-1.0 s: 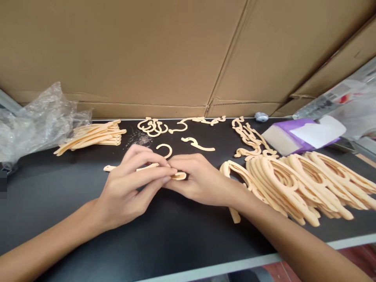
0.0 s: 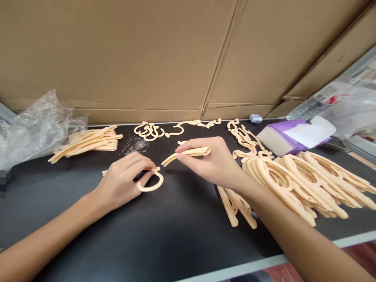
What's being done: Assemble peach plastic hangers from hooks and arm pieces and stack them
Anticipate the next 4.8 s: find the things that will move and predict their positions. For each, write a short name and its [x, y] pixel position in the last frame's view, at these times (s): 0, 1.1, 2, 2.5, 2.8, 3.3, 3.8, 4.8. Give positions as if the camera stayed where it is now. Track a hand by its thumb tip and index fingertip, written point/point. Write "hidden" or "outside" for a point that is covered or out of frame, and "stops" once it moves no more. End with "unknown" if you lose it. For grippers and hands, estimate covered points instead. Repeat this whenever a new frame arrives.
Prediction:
peach hanger hook with attached arm: [152, 171] [151, 170] [151, 170] [150, 168] [150, 169] [150, 171] [146, 165] [145, 158]
peach slotted hanger arm: [186, 154] [180, 158] [179, 156] [178, 156] [180, 154] [179, 158] [179, 153] [169, 157]
peach notched hanger end piece: [184, 142] [184, 142] [184, 142] [184, 142] [184, 142] [184, 142] [187, 143] [193, 145]
left hand: [152, 170]/[156, 170] [146, 171]/[151, 174] [148, 169]/[152, 173] [147, 168]/[149, 172] [147, 169]/[149, 173] [150, 170]/[150, 173] [149, 164]/[148, 166] [147, 161]/[148, 158]
right hand: [182, 156]/[175, 156] [176, 160]/[169, 162] [175, 158]/[169, 159] [175, 157]/[170, 160] [175, 157]/[172, 159] [175, 160]/[171, 163] [172, 149]/[174, 153] [201, 145]/[199, 150]

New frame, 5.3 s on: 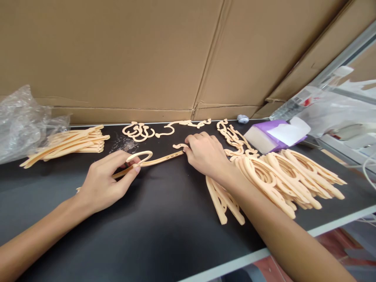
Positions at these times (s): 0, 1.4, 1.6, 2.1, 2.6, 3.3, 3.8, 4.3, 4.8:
peach hanger hook with attached arm: [136, 164] [128, 152] [129, 157] [132, 159] [129, 158] [129, 160] [127, 156] [126, 156] [133, 129]
peach slotted hanger arm: [162, 159] [155, 160] [156, 163] [158, 161] [156, 162] [157, 168] [155, 162] [154, 163] [160, 144]
peach notched hanger end piece: [184, 146] [179, 148] [179, 153] [179, 145] [178, 148] [176, 143] [174, 152] [173, 154] [172, 156]
left hand: [138, 165]/[138, 166] [129, 157]/[128, 154] [131, 158]/[131, 156] [134, 160]/[133, 160] [133, 160]/[129, 160] [134, 160]/[129, 163] [132, 159]/[126, 160] [129, 159]/[126, 158] [126, 157]/[129, 146]
right hand: [188, 146]/[188, 147] [184, 147]/[178, 156] [185, 149]/[178, 153] [184, 148]/[177, 145] [183, 147]/[174, 146] [181, 146]/[173, 144] [181, 145]/[173, 138] [168, 162]/[164, 167] [175, 147]/[170, 149]

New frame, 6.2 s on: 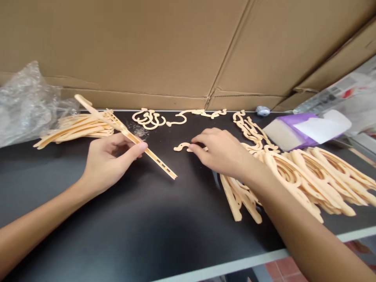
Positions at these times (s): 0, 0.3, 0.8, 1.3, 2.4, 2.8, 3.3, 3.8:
peach hanger hook with attached arm: [107, 116] [123, 122] [119, 131] [112, 134] [104, 135] [97, 163] [97, 181] [100, 167]
peach slotted hanger arm: [146, 150] [149, 153] [148, 149] [148, 141] [147, 144] [137, 160] [142, 167] [141, 169]
peach notched hanger end piece: [186, 146] [184, 148] [185, 148] [189, 130] [185, 137] [177, 145] [172, 150] [175, 161]
left hand: [145, 146]/[141, 152] [143, 144]/[136, 152] [145, 144]/[135, 153] [143, 141]/[134, 142] [146, 145]/[140, 142] [162, 187]/[170, 190] [157, 166]/[161, 164] [155, 169]/[158, 171]
right hand: [193, 144]/[193, 147] [187, 149]/[186, 152] [186, 146]/[185, 148] [188, 135]/[190, 145] [177, 142]/[180, 153] [171, 150]/[175, 159] [173, 156]/[172, 162] [177, 158]/[175, 165]

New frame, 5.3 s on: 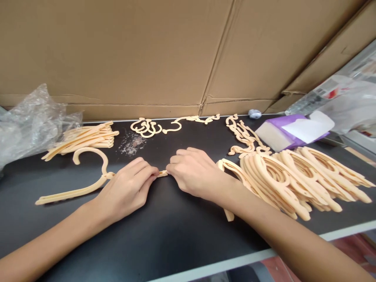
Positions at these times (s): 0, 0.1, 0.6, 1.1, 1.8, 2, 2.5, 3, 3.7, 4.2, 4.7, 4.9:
peach hanger hook with attached arm: [106, 176] [106, 177] [109, 171] [98, 108] [77, 115] [83, 99] [170, 140] [157, 153] [139, 168] [122, 171] [117, 173] [113, 176]
peach slotted hanger arm: [142, 175] [143, 174] [144, 164] [133, 135] [115, 134] [117, 130] [152, 171] [144, 165] [96, 201] [79, 205] [75, 208] [70, 213]
peach notched hanger end piece: [169, 171] [169, 171] [170, 158] [169, 149] [145, 168] [137, 194] [98, 221] [75, 182] [44, 213] [14, 234] [2, 241] outside
left hand: [153, 174]/[157, 177] [154, 175]/[157, 177] [152, 174]/[161, 163] [149, 168]/[154, 163] [140, 157]/[142, 168] [131, 156]/[134, 164] [145, 178]/[133, 193] [151, 178]/[153, 180] [158, 181]/[163, 174] [157, 178]/[163, 174] [158, 181]/[159, 183] [157, 181]/[159, 182]
right hand: [175, 170]/[176, 179] [175, 170]/[176, 178] [173, 157]/[174, 164] [171, 150]/[166, 156] [149, 179]/[151, 170] [167, 157]/[161, 150] [182, 145]/[177, 147] [171, 160]/[167, 161] [183, 170]/[177, 170] [173, 165]/[172, 166] [244, 142]/[231, 138] [244, 150]/[234, 145]

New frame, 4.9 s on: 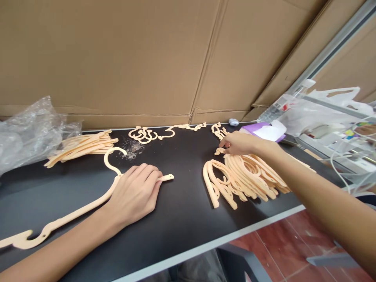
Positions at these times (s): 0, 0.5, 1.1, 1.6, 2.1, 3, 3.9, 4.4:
peach slotted hanger arm: [83, 210] [87, 180] [85, 180] [86, 181] [90, 178] [88, 178] [93, 178] [90, 187]
peach notched hanger end piece: [18, 240] [37, 176] [33, 178] [33, 179] [43, 175] [43, 175] [52, 176] [49, 191]
peach notched hanger end piece: [223, 146] [207, 137] [206, 137] [170, 174] stops
small peach hanger hook: hidden [203, 140] [193, 141] stops
right hand: [227, 151]/[219, 148] [210, 140]/[206, 137] [204, 140]/[204, 142] [172, 167]/[171, 173] [171, 168]/[174, 174] [173, 169]/[169, 173] [175, 170]/[178, 181] [174, 168]/[178, 178]

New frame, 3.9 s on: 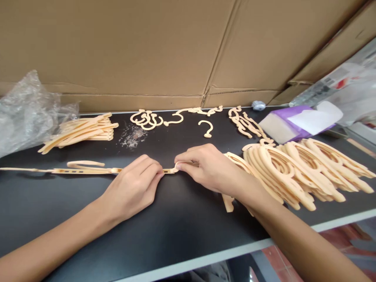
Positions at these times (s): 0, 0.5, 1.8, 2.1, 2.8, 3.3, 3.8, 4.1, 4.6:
peach hanger hook with attached arm: [117, 170] [115, 170] [111, 119] [114, 121] [86, 121] [133, 143] [127, 137] [113, 135] [115, 153]
peach slotted hanger arm: [82, 171] [78, 181] [84, 143] [77, 154] [58, 155] [82, 157] [73, 160] [64, 157] [84, 168]
peach notched hanger end piece: [25, 169] [22, 188] [34, 157] outside [2, 179] outside outside outside [30, 184]
peach notched hanger end piece: [178, 166] [178, 166] [196, 134] [199, 140] [192, 127] [166, 144] [199, 141] [197, 140] [187, 144]
left hand: [161, 172]/[164, 177] [162, 170]/[162, 175] [159, 174]/[169, 163] [152, 153]/[155, 147] [133, 136]/[139, 142] [160, 161]/[163, 166] [154, 155]/[157, 161] [149, 150]/[152, 159] [164, 157]/[160, 174]
right hand: [181, 163]/[183, 176] [180, 161]/[185, 173] [197, 133]/[192, 136] [195, 137]/[191, 138] [184, 144]/[183, 140] [175, 154]/[175, 139] [198, 145]/[183, 134] [189, 149]/[179, 149] [191, 143]/[184, 147]

